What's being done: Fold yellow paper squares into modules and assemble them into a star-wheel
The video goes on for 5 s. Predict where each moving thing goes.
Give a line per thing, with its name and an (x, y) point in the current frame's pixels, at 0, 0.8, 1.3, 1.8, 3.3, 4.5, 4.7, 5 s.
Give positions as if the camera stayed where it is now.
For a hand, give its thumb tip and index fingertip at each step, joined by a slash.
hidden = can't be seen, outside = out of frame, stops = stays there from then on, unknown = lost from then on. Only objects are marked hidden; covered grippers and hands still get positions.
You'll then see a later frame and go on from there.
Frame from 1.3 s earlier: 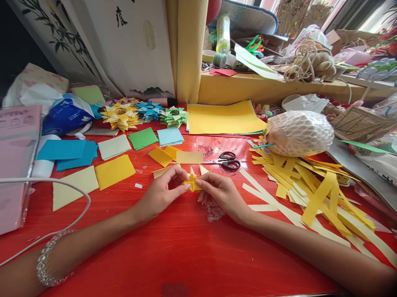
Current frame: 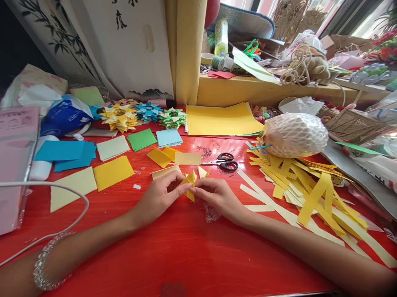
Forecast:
bright yellow folded paper module: (190, 186) (187, 198) (193, 195) (186, 182) (190, 186) (188, 178) (187, 197) (187, 199)
pale yellow paper square: (164, 172) (164, 172) (164, 172) (164, 172) (164, 172) (164, 172) (172, 174) (170, 175)
left hand: (190, 183)/(187, 188) (190, 186)/(183, 201) (191, 199)/(205, 182) (187, 184)/(192, 173) (190, 184)/(183, 194) (150, 163)/(151, 158) (168, 173)/(169, 166) (162, 170)/(165, 168)
right hand: (192, 189)/(191, 197) (190, 200)/(190, 209) (194, 189)/(190, 199) (194, 185)/(191, 180) (193, 190)/(197, 204) (198, 181)/(200, 197) (187, 200)/(202, 210) (187, 210)/(195, 220)

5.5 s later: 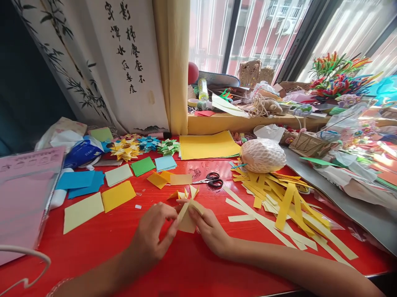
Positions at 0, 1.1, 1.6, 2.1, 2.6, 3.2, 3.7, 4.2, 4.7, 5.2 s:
pale yellow paper square: (188, 216) (183, 222) (184, 222) (186, 220) (183, 226) (182, 225) (181, 224) (183, 221) (182, 221) (185, 215)
left hand: (175, 219)/(177, 221) (172, 221)/(183, 214) (172, 222)/(182, 217) (175, 218)/(181, 215) (180, 208)/(181, 211) (176, 207)/(178, 205) (178, 212)/(182, 213) (178, 205)/(175, 210) (175, 206)/(174, 209) (181, 210)/(180, 199)
right hand: (189, 210)/(178, 210) (186, 204)/(177, 208) (185, 205)/(177, 207) (183, 212)/(177, 208) (181, 215)/(181, 205) (179, 219)/(179, 193) (178, 218)/(175, 212) (180, 213)/(179, 219) (180, 212)/(179, 221) (182, 208)/(184, 215)

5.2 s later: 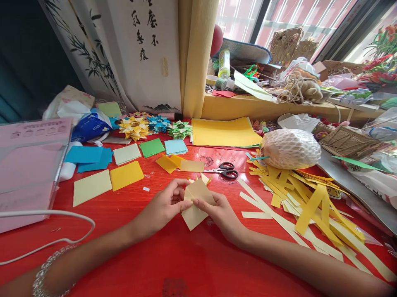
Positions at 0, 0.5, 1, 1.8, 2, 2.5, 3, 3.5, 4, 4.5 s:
left hand: (193, 200)/(192, 187) (191, 197)/(193, 184) (190, 200)/(196, 190) (188, 188)/(189, 195) (188, 190)/(187, 200) (192, 195)/(185, 204) (197, 210)/(196, 194) (187, 191)/(187, 204) (184, 190)/(184, 203) (184, 191)/(186, 203)
right hand: (195, 198)/(196, 205) (200, 191)/(196, 200) (203, 189)/(196, 197) (195, 200)/(193, 185) (194, 202)/(193, 187) (195, 198)/(195, 184) (199, 194)/(197, 184) (197, 192)/(188, 189) (200, 193)/(189, 191) (200, 196)/(189, 193)

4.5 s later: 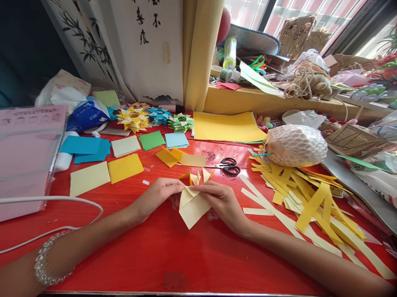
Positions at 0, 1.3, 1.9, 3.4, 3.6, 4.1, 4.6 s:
pale yellow paper square: (194, 206) (188, 216) (189, 216) (201, 193) (198, 198) (198, 193) (197, 198)
left hand: (185, 185)/(187, 198) (188, 192)/(181, 204) (185, 182)/(183, 195) (192, 191)/(188, 200) (192, 189)/(187, 197) (188, 185)/(183, 198) (187, 183)/(187, 197)
right hand: (201, 190)/(190, 188) (193, 198)/(188, 206) (192, 198)/(200, 211) (196, 191)/(195, 177) (195, 195)/(193, 173) (204, 184)/(193, 178) (205, 187)/(191, 184)

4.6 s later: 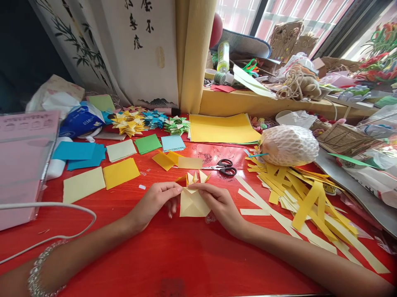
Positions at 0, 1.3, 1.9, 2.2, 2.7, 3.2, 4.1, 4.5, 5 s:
pale yellow paper square: (194, 202) (194, 204) (194, 206) (193, 210) (192, 211) (188, 187) (192, 185) (190, 194) (191, 196)
left hand: (183, 187)/(184, 201) (183, 186)/(185, 198) (185, 192)/(183, 202) (185, 195)/(185, 202) (186, 195)/(185, 202) (176, 178)/(173, 189) (190, 198)/(185, 207) (189, 195)/(182, 206) (185, 187)/(188, 186)
right hand: (201, 190)/(188, 188) (201, 193)/(189, 192) (198, 190)/(190, 196) (193, 194)/(190, 205) (192, 196)/(193, 205) (208, 177)/(205, 185) (195, 190)/(193, 199) (195, 191)/(192, 203) (199, 185)/(191, 191)

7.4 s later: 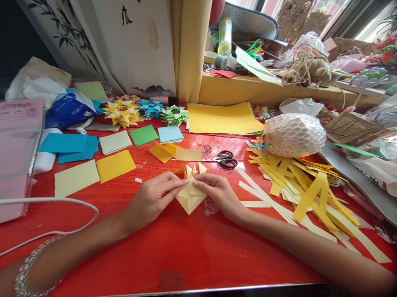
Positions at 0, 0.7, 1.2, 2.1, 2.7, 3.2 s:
pale yellow paper square: (191, 195) (190, 206) (189, 203) (189, 201) (192, 196) (194, 191)
left hand: (180, 189)/(192, 182) (189, 191)/(185, 194) (187, 187)/(184, 193) (187, 187)/(182, 197) (189, 190)/(185, 197) (188, 192)/(184, 196)
right hand: (195, 182)/(189, 183) (191, 190)/(189, 197) (191, 189)/(187, 193) (190, 190)/(188, 178) (194, 184)/(193, 174) (198, 178)/(195, 173)

